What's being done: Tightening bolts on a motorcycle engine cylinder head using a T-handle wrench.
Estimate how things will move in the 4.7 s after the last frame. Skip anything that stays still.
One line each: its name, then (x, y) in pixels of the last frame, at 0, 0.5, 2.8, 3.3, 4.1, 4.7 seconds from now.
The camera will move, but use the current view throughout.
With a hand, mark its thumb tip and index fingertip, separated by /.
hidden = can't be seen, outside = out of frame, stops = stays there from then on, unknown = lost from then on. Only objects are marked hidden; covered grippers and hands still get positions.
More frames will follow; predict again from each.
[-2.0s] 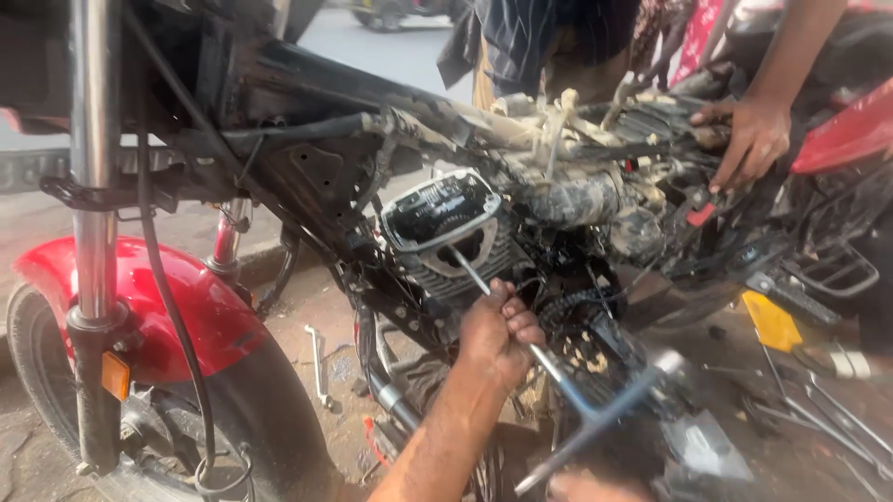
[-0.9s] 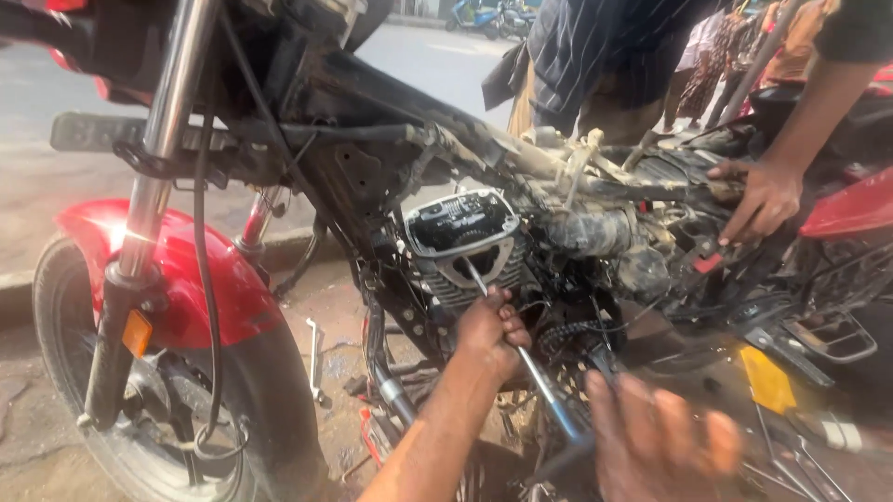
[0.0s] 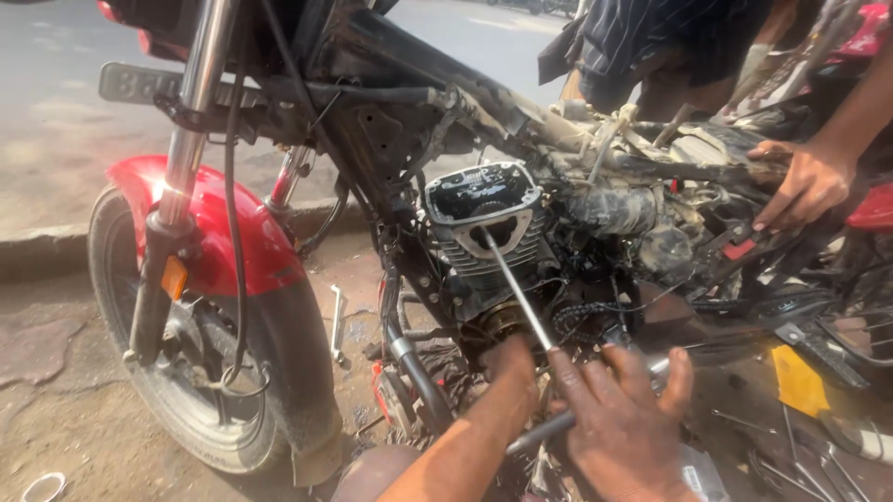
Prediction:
T-handle socket wrench: (534, 323) (521, 338) outside outside hidden hidden
left hand: (503, 334)/(512, 334) (528, 322)/(510, 354) unknown
right hand: (570, 403)/(562, 348) (553, 419)/(531, 371) outside outside outside outside

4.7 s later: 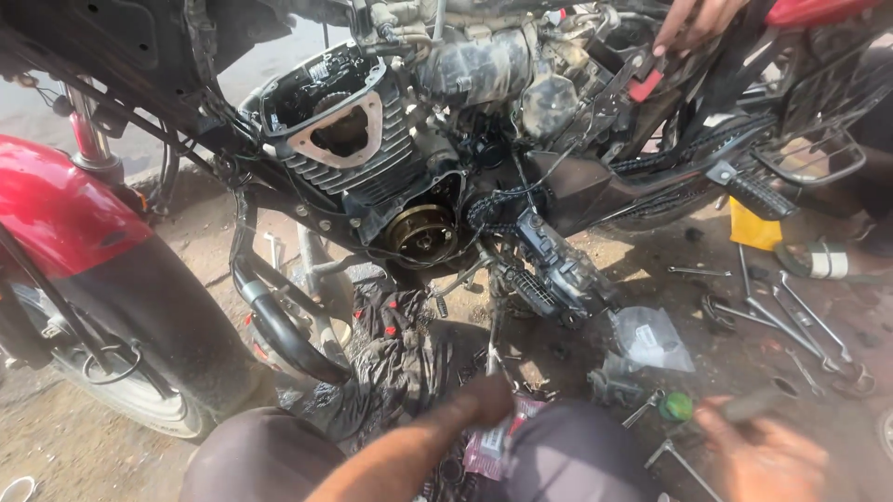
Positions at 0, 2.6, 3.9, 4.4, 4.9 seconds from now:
T-handle socket wrench: hidden outside hidden hidden (458, 265)
flat grey metal bar: (739, 410) (458, 225) hidden hidden hidden
left hand: (516, 404)/(509, 405) (466, 215)/(474, 220) (481, 215)/(494, 221) (493, 214)/(505, 220) (501, 226)/(512, 226)
right hand: (706, 411)/(712, 402) outside unknown

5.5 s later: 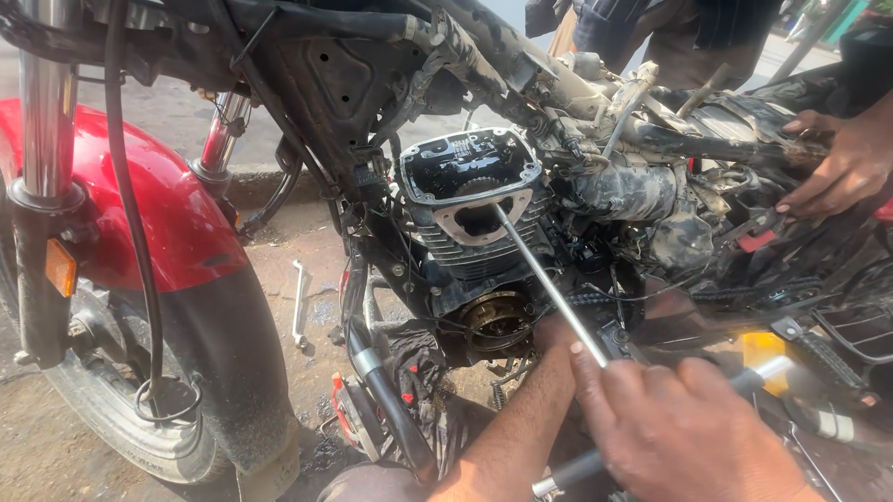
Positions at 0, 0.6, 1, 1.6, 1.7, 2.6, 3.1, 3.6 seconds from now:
T-handle socket wrench: (569, 315) (547, 330) (545, 322) (541, 325) stops
left hand: (578, 288)/(602, 299) (610, 278)/(664, 296) (522, 422)/(579, 437) (514, 349)/(562, 346) (522, 349)/(563, 349) (526, 350)/(555, 352) (535, 350)/(555, 350) (538, 350)/(548, 353)
right hand: (626, 417)/(595, 357) (555, 449)/(558, 409) (554, 429)/(568, 405) (562, 424)/(564, 387) (562, 424)/(566, 384) (564, 407)/(574, 388) (564, 407)/(580, 398) (568, 425)/(571, 385)

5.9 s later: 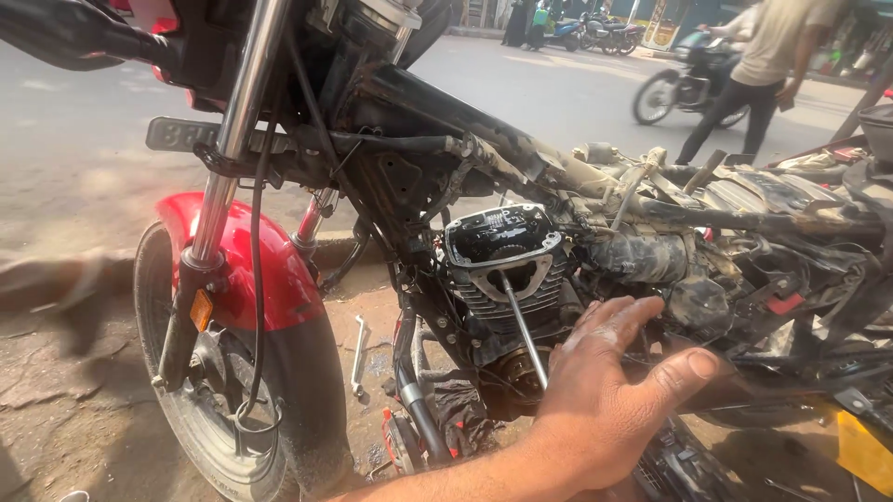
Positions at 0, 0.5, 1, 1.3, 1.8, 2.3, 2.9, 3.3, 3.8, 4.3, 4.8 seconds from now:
T-handle socket wrench: hidden hidden (522, 324) (543, 370) (547, 372) (552, 370) (542, 367) (543, 364) (566, 370) (561, 372) (557, 357)
left hand: (710, 365)/(648, 302) (723, 364)/(661, 321) (613, 327)/(598, 301) (531, 343)/(511, 322) (531, 340)/(520, 314) (530, 347)/(525, 322) (500, 338)/(528, 355) (512, 340)/(532, 352) (524, 357)/(559, 353) (550, 376)/(560, 384) (573, 376)/(564, 374)

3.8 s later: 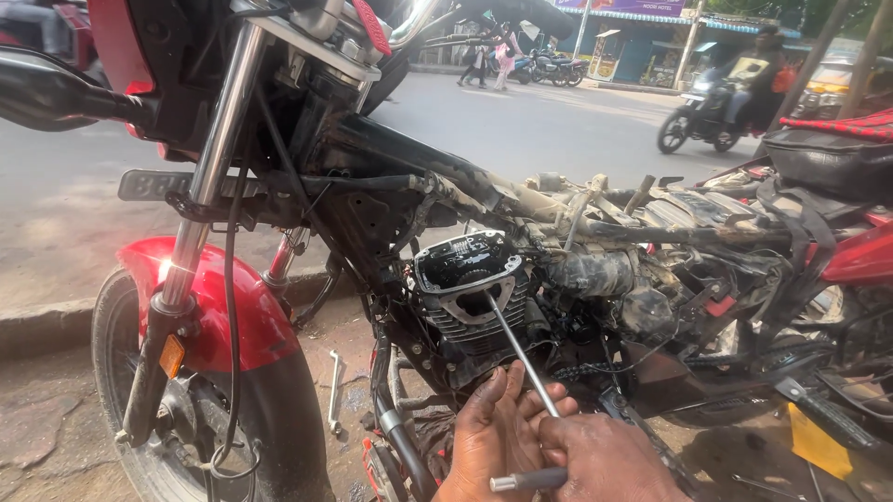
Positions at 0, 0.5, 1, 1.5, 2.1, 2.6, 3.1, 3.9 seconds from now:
T-handle socket wrench: (534, 379) (530, 382) (525, 368) (529, 383) (533, 375) (536, 374) (529, 375) (460, 421)
left hand: (495, 370)/(527, 364) (520, 386)/(531, 394) (541, 383)/(534, 384) (526, 415)/(540, 394) (502, 426)/(545, 383) (490, 408)/(549, 393) (454, 411)/(536, 385) (478, 466)/(487, 485)
right hand: (550, 494)/(557, 460) (534, 474)/(534, 449) (541, 475)/(556, 462) (521, 485)/(535, 454) (572, 471)/(561, 447) (570, 461)/(578, 449) (556, 463)/(565, 446) unknown

